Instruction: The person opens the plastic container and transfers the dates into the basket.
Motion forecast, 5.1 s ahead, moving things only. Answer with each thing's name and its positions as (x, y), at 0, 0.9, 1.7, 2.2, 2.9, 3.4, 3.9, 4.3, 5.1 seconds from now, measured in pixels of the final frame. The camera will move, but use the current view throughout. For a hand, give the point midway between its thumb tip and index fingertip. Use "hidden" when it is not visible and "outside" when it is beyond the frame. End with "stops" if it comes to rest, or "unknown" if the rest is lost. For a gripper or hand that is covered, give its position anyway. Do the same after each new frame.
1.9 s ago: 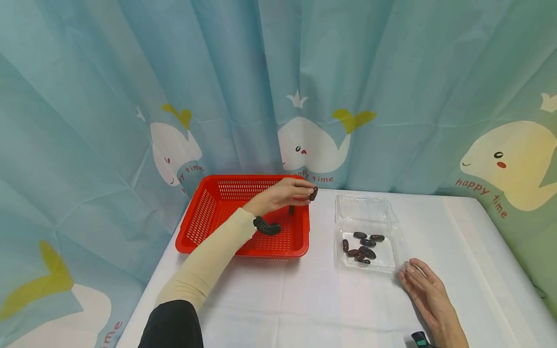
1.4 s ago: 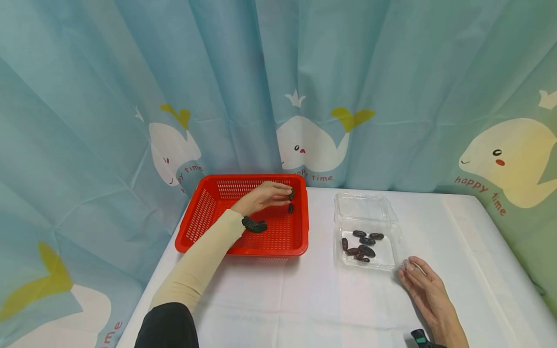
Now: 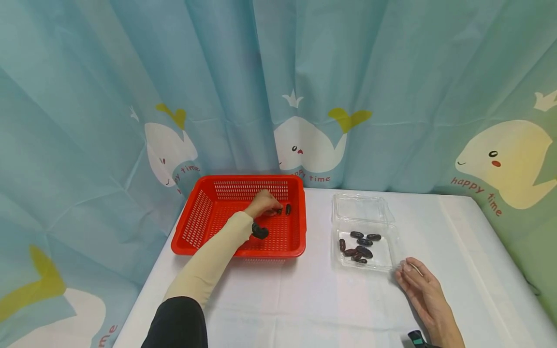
large dark date: (364, 252) (364, 252) (364, 252) (364, 252) (364, 252) (364, 252) (364, 252) (369, 252) (375, 247)
left hand: (281, 209) (276, 202) (302, 212) (325, 226) (356, 246) (367, 250) (368, 254) (368, 255) (372, 248)

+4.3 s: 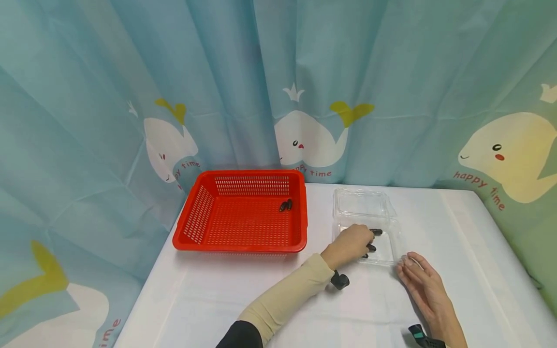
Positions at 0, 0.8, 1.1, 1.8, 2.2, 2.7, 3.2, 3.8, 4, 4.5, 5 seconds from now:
large dark date: (371, 247) (377, 242) (377, 242) (382, 235) (379, 230) (355, 215) (323, 200) (295, 192) (290, 191) (283, 192) (279, 198)
left hand: (370, 250) (373, 244) (373, 244) (381, 235) (377, 229) (355, 212) (323, 196) (294, 189) (287, 187) (281, 189) (278, 196)

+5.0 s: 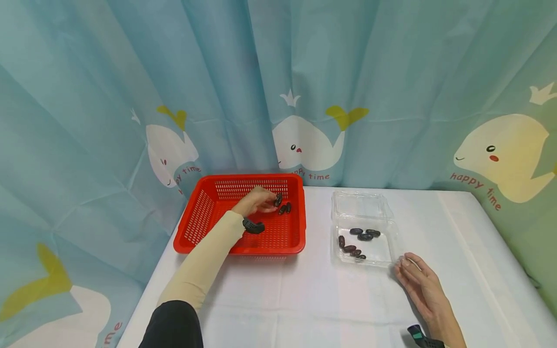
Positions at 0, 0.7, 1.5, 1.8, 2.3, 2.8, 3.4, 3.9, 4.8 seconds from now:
left hand: (277, 199) (271, 205) (264, 203) (269, 205) (284, 198) (314, 213) (352, 243) (361, 247) (361, 254)

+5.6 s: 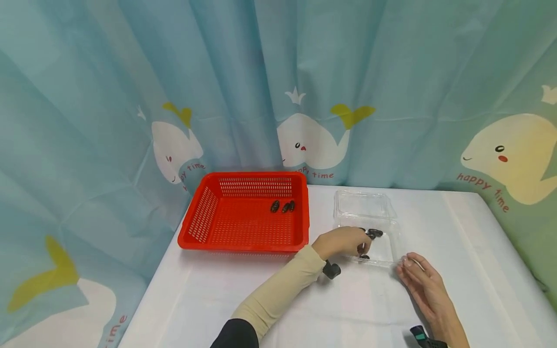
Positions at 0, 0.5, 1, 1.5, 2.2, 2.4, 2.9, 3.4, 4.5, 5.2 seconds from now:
dark brown date: (360, 249) (363, 247) (366, 239) (363, 228) (330, 208) (320, 201) (296, 195) (279, 195) (269, 200) (264, 203)
left hand: (362, 257) (365, 254) (370, 244) (370, 232) (332, 205) (322, 199) (293, 192) (274, 203) (267, 197) (264, 199)

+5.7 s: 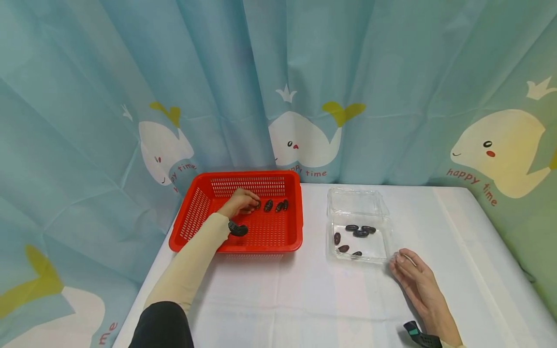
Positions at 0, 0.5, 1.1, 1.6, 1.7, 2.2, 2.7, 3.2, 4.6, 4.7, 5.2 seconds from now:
left hand: (258, 201) (258, 199) (265, 190) (286, 199) (291, 202) (321, 219) (347, 230) (359, 235) (364, 254) (363, 256) (356, 259)

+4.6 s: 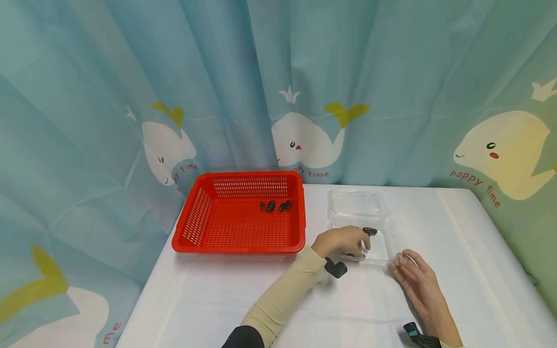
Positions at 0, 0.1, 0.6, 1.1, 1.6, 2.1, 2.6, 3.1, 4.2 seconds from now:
reddish-brown date: (350, 254) (350, 254) (351, 256) (351, 258) (352, 260) (349, 256) (340, 247) (311, 208) (266, 195)
left hand: (366, 255) (365, 257) (359, 260) (357, 262) (360, 261) (355, 255) (344, 242) (311, 204) (263, 190)

